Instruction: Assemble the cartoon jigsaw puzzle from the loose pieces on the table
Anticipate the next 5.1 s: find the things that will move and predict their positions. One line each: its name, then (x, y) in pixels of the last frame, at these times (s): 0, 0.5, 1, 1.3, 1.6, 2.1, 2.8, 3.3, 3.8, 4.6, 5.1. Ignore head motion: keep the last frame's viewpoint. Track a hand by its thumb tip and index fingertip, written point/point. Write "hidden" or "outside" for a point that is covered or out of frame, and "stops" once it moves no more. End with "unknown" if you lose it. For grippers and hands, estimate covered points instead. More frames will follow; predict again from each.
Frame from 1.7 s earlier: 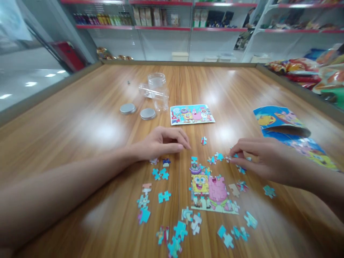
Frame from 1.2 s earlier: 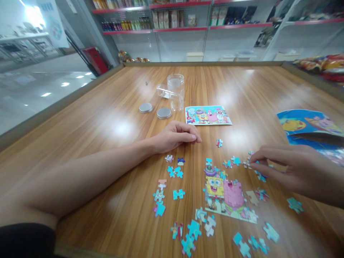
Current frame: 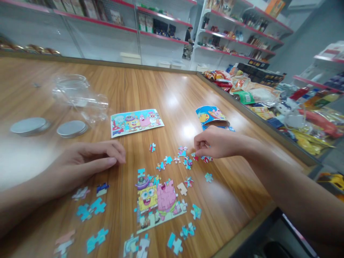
pink and blue puzzle piece: (183, 150) (182, 151) (185, 149) (186, 146) (188, 148) (163, 178) (163, 177) (163, 176) stops
left hand: (114, 158)/(120, 163) (118, 160)/(123, 165) (120, 199)/(147, 192) (123, 196)/(147, 191) stops
right hand: (199, 154)/(202, 154) (187, 150)/(185, 149) (190, 151)/(190, 151) (190, 150)/(186, 149) (191, 150)/(190, 150) (168, 175)/(162, 179) (168, 171)/(162, 177) (164, 175)/(162, 175) (166, 176)/(165, 179) (165, 173)/(164, 176) unknown

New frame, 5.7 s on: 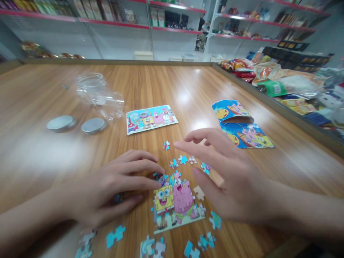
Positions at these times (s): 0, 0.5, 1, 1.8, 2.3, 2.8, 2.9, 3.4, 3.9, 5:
left hand: (139, 195)/(164, 191) (139, 193)/(163, 191) (140, 193)/(162, 191) (141, 193)/(163, 191) (142, 193)/(164, 191) (141, 195)/(164, 193) (141, 194)/(164, 192) (141, 195)/(165, 192) (143, 199)/(170, 191) (143, 201)/(170, 193)
right hand: (188, 201)/(179, 189) (185, 181)/(176, 181) (190, 179)/(184, 185) (183, 179)/(179, 179) (181, 181)/(179, 179) (182, 180)/(180, 180) (182, 179)/(181, 179) (182, 177)/(179, 177) (182, 178)/(178, 179) (183, 182)/(180, 183)

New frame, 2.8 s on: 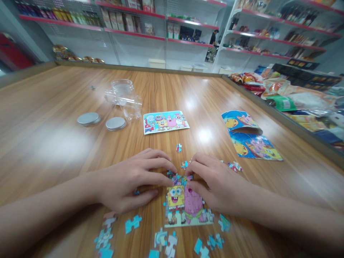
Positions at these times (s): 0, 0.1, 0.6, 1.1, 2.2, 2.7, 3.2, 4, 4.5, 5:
left hand: (155, 190)/(177, 190) (155, 189)/(177, 189) (155, 190)/(178, 189) (156, 194)/(182, 189) (156, 195)/(182, 191) (169, 182)/(175, 181) (162, 185)/(177, 189) (163, 178)/(168, 181) (165, 180)/(173, 186) (160, 188)/(168, 184)
right hand: (192, 181)/(190, 181) (192, 180)/(191, 180) (192, 178)/(189, 178) (192, 179)/(188, 180) (192, 183)/(190, 184) (183, 184)/(182, 186) (188, 174)/(182, 177) (187, 187)/(181, 183) stops

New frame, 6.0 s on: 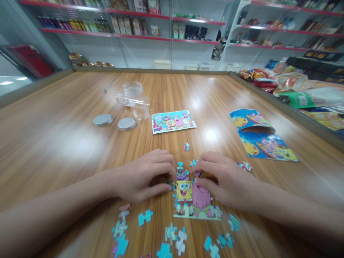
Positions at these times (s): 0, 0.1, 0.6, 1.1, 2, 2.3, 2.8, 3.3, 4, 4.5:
turquoise patterned puzzle piece: (193, 163) (193, 163) (193, 163) (193, 163) (193, 163) (193, 163) (195, 165) (191, 171) (187, 176) (188, 175)
left hand: (171, 187)/(176, 184) (171, 187)/(177, 185) (170, 186)/(179, 189) (168, 187)/(180, 192) (169, 185)/(189, 173) (162, 146)/(168, 147) (170, 187)/(182, 190) stops
right hand: (199, 178)/(194, 177) (199, 178)/(193, 176) (200, 176)/(193, 177) (205, 167)/(201, 170) (219, 150)/(215, 151) (200, 167)/(193, 161) (198, 166)/(199, 165) (197, 172)/(194, 170) (193, 174)/(190, 176) (201, 177)/(192, 181)

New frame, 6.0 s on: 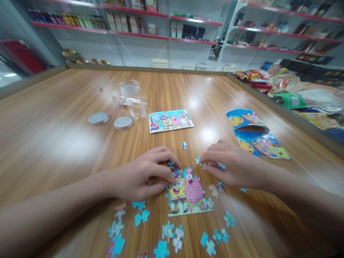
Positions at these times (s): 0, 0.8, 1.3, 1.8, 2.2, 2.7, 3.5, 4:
left hand: (166, 183)/(175, 187) (166, 183)/(175, 188) (166, 182)/(176, 187) (167, 182)/(176, 187) (166, 181)/(176, 187) (167, 181)/(176, 187) (166, 182)/(175, 187) (171, 176)/(177, 178)
right hand: (207, 167)/(203, 167) (206, 166)/(206, 168) (207, 166)/(206, 168) (210, 160)/(201, 162) (209, 165)/(207, 167) (215, 167)/(215, 167) (219, 180)/(218, 174) (222, 183)/(225, 186)

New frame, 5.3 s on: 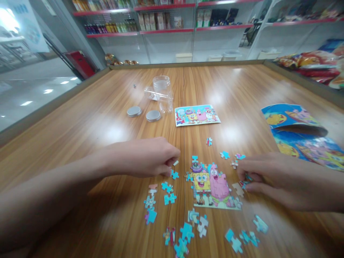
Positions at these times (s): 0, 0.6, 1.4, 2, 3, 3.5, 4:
assembled SpongeBob and Patrick puzzle section: (213, 189) (215, 191) (206, 179) stops
white and pink puzzle piece: (176, 163) (222, 176) (230, 169) (226, 168) (221, 174) stops
left hand: (171, 170)/(168, 170) (206, 193)/(220, 178) (194, 178)/(205, 175) stops
right hand: (249, 183)/(252, 188) (227, 182)/(235, 191) (238, 174)/(248, 182) (231, 170)/(222, 166) (228, 174)/(224, 177) (226, 172)/(222, 173) (224, 169)/(220, 170)

